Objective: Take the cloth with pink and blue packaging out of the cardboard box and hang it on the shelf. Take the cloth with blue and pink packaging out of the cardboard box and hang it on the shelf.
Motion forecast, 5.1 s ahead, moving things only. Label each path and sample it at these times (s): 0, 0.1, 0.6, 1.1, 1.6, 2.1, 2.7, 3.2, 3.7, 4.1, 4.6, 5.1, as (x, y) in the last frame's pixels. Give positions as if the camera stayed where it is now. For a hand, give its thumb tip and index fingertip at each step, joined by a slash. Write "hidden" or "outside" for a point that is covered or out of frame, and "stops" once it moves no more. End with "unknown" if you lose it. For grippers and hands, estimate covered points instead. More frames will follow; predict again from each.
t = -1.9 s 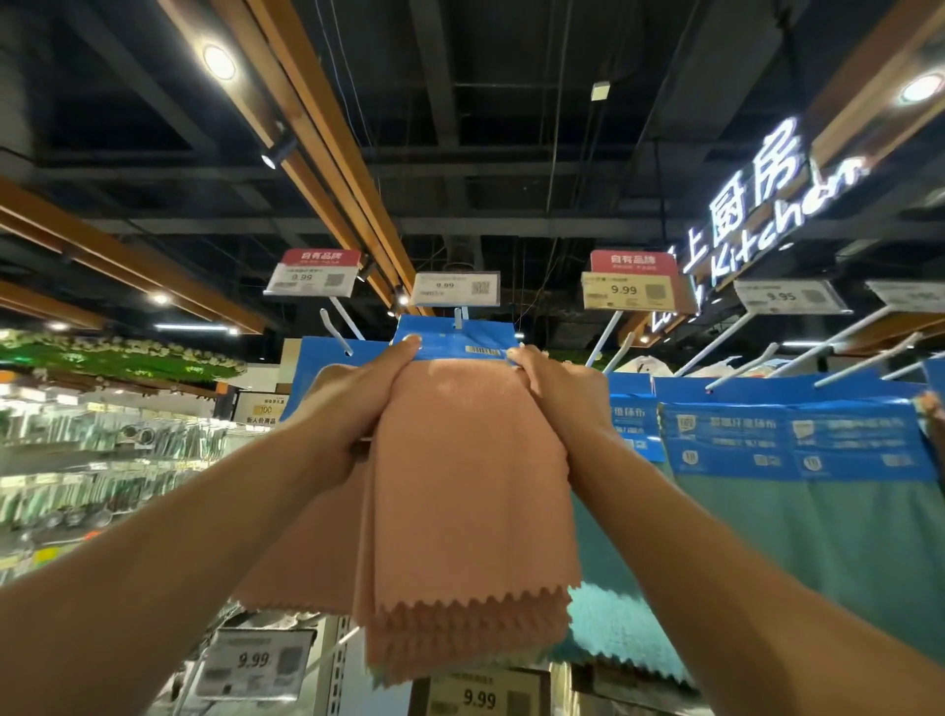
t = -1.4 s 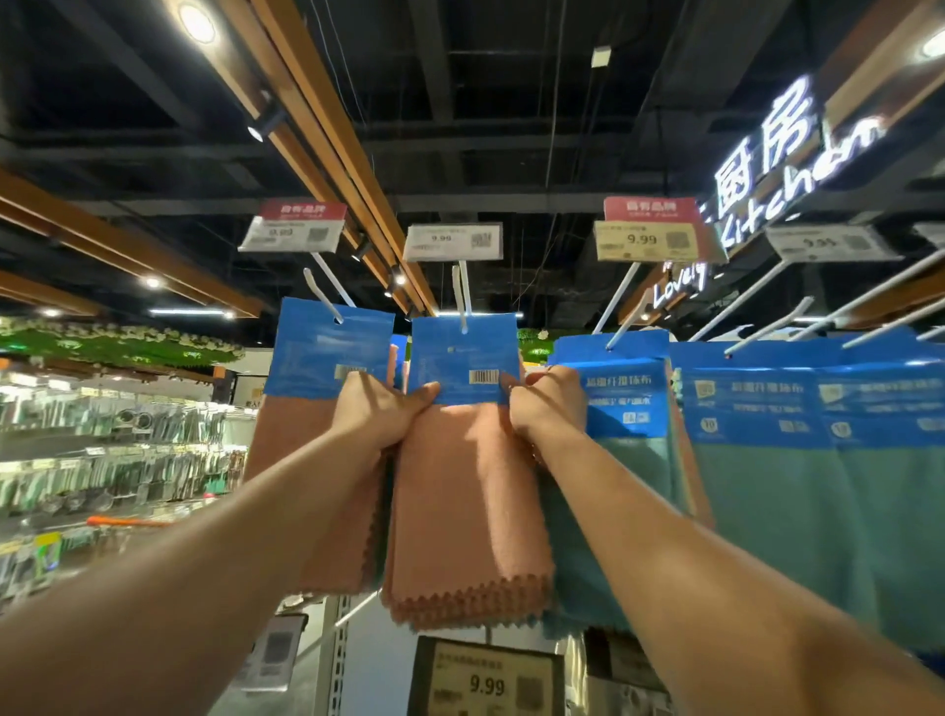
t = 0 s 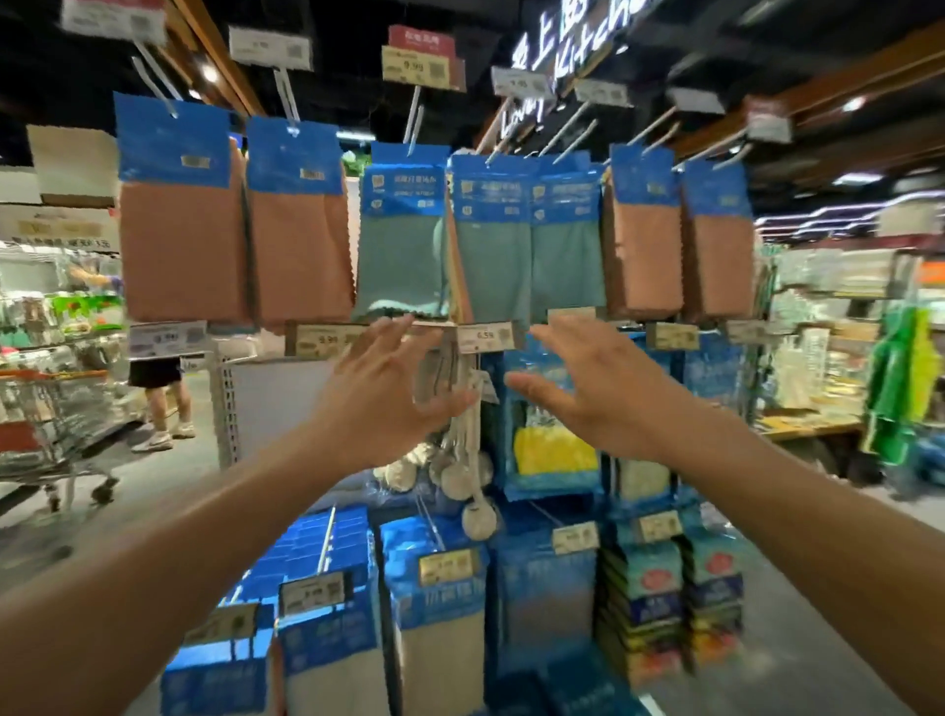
left hand: (484, 390)/(441, 326) (520, 414)/(484, 344) (744, 542)/(707, 454) outside outside outside outside outside outside outside outside outside
right hand: (510, 369)/(533, 328) (555, 398)/(576, 345) (815, 537)/(841, 483) outside outside outside outside outside outside outside outside outside

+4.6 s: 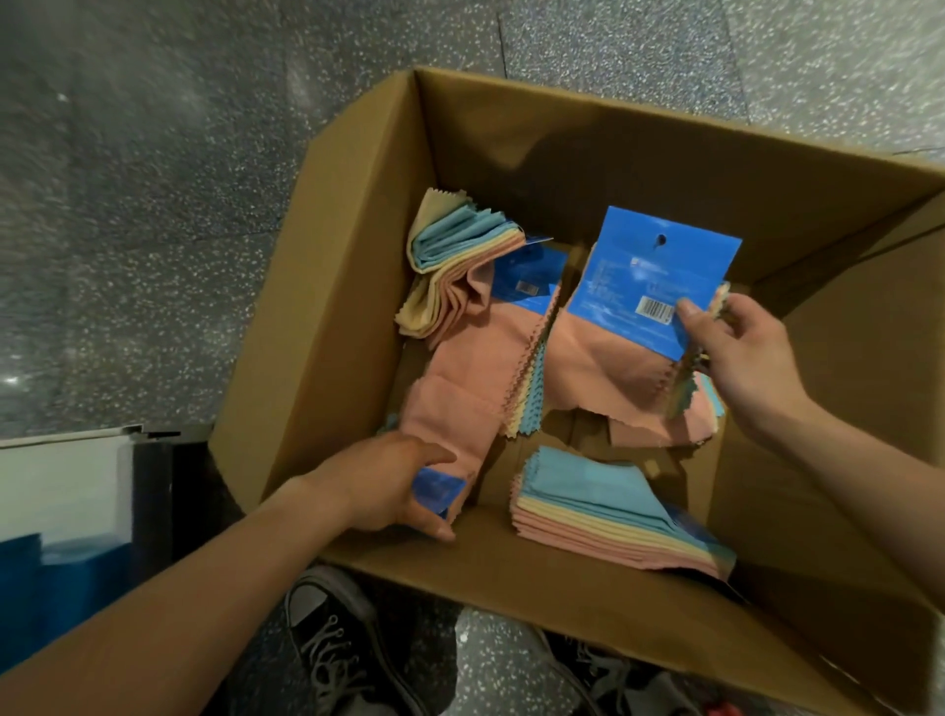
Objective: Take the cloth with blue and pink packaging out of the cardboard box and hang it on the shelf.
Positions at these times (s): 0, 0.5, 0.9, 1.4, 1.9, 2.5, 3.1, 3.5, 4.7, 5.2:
pink cloth pack with blue header: (632, 328) (625, 324) (659, 322) (756, 199) hidden hidden hidden hidden hidden hidden
teal and pink cloth pack with blue header: (447, 438) (447, 434) (437, 438) (296, 443) hidden hidden hidden hidden hidden hidden
left hand: (455, 533)/(459, 448) (456, 450)/(419, 433) (479, 399)/(407, 413) (425, 295)/(196, 320) unknown
right hand: (685, 301)/(682, 302) (675, 302)/(672, 301) (730, 257)/(713, 272) (896, 49)/(853, 92) unknown

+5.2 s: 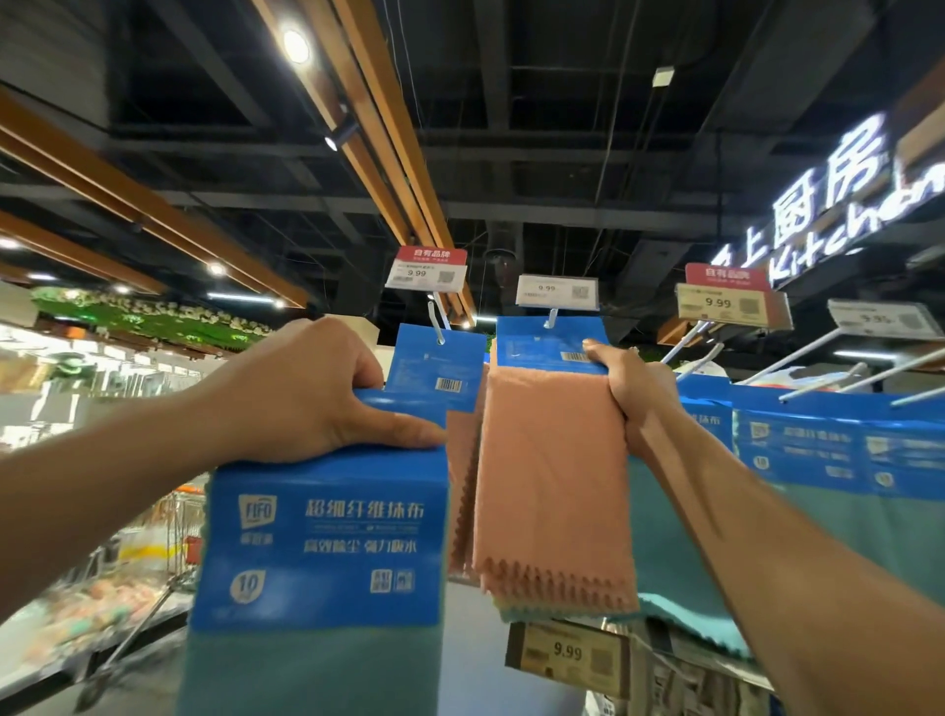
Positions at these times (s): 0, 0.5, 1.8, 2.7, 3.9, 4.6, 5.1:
teal and pink cloth pack with blue header: (322, 598) (344, 585) (382, 659) (406, 459) (433, 459) (423, 473) (423, 473)
left hand: (447, 441)/(348, 436) (451, 439)/(361, 420) (420, 405)/(365, 417) (404, 342)/(392, 378) (419, 391)/(404, 415) (391, 491)/(365, 484) outside/(639, 709)
right hand: (583, 343)/(600, 368) (570, 376)/(590, 405) (453, 523)/(439, 522) (459, 355)/(454, 379) (459, 389)/(474, 413) (489, 485)/(517, 539) outside

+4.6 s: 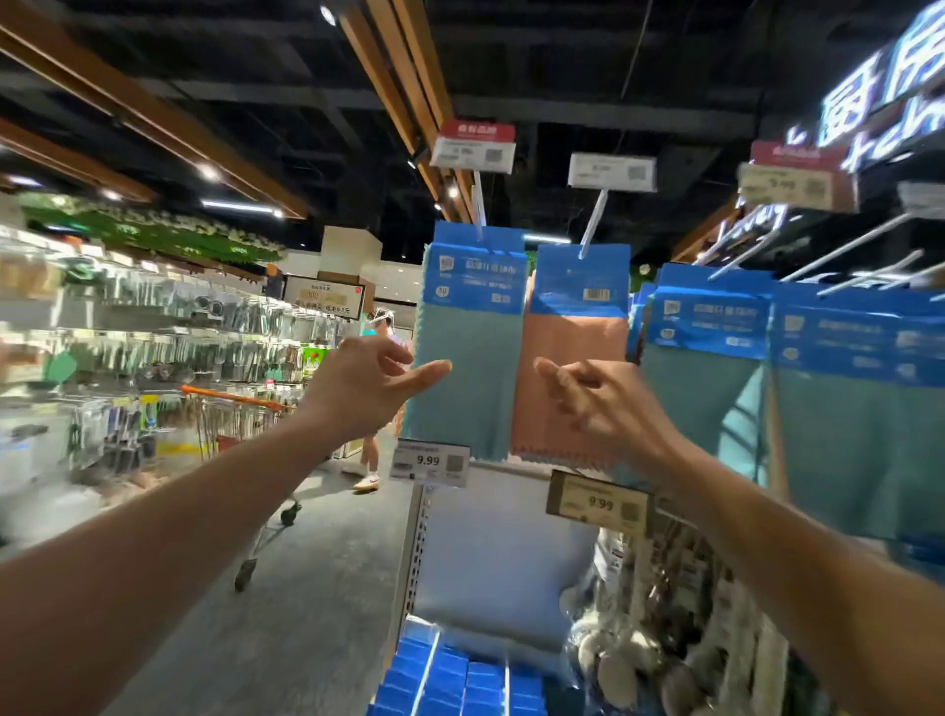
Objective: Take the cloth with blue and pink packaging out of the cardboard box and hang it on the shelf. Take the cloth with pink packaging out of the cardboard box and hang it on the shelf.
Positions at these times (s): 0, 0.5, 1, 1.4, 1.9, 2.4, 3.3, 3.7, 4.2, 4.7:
left hand: (448, 360)/(414, 361) (757, 592)/(672, 527) outside unknown
right hand: (535, 359)/(559, 407) (834, 587)/(774, 548) unknown

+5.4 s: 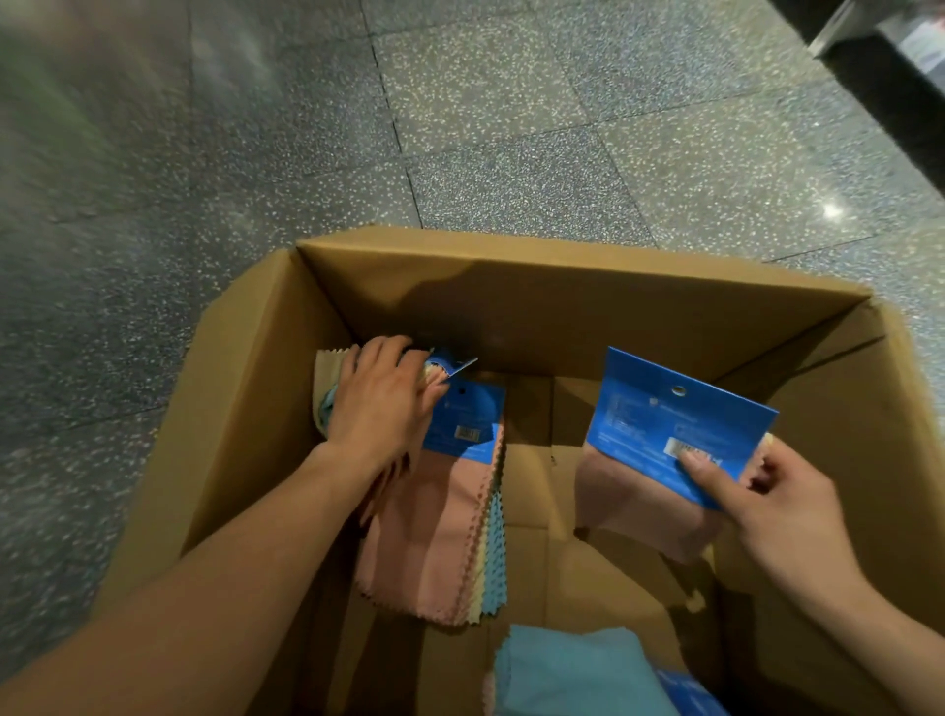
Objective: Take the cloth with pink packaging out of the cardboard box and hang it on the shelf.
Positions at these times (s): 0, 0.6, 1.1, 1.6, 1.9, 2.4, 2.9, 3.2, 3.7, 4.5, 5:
pink cloth pack with blue header: (664, 455) (727, 412) hidden hidden hidden hidden hidden hidden hidden hidden hidden
pink cloth pack with blue header: (387, 396) (439, 419) (284, 389) hidden hidden hidden hidden hidden hidden hidden hidden
left hand: (442, 379)/(425, 354) (357, 296)/(371, 306) unknown
right hand: (686, 456)/(698, 438) (801, 368)/(771, 367) unknown

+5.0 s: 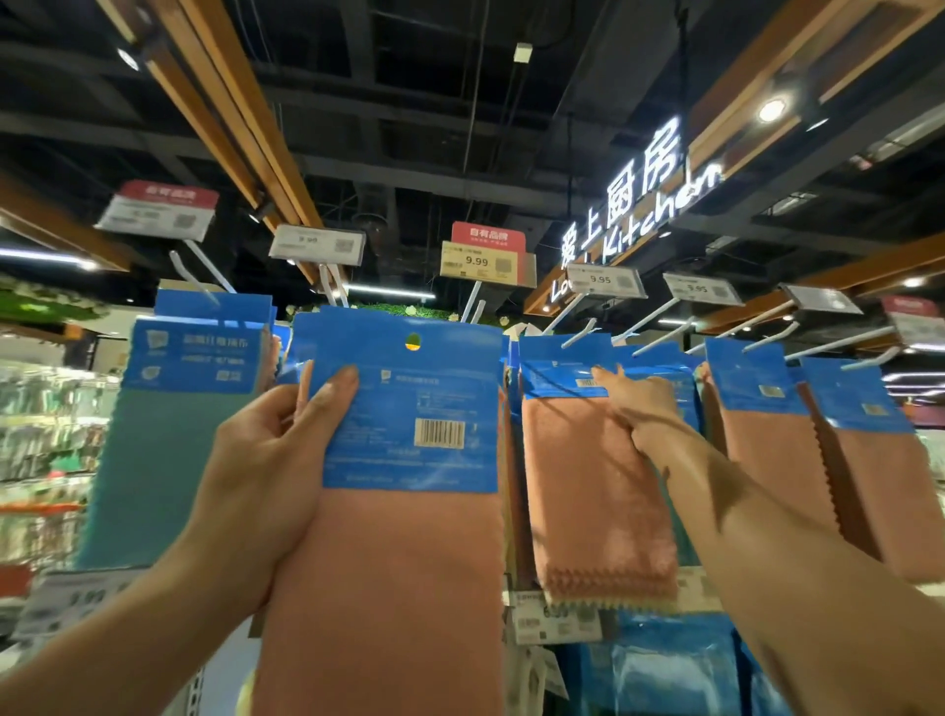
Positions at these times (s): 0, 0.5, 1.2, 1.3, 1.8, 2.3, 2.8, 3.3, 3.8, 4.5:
pink cloth pack with blue header: (396, 517) (427, 526) (646, 572) (699, 564) (728, 469) (740, 447) (743, 467) (676, 461) (702, 458) (702, 458)
left hand: (354, 372)/(373, 397) (387, 390)/(406, 410) (603, 409)/(608, 443) (640, 415)/(656, 446) (666, 354)/(658, 406) (707, 335)/(666, 373) (676, 353)/(653, 392) (655, 414)/(623, 427) (686, 436)/(649, 447) outside
right hand: (601, 368)/(614, 386) (593, 377)/(612, 399) (710, 483)/(686, 492) (744, 461)/(723, 474) (753, 352)/(762, 391) (744, 348)/(746, 369) (754, 361)/(753, 370) (684, 385)/(691, 410) (754, 390)/(754, 456) outside

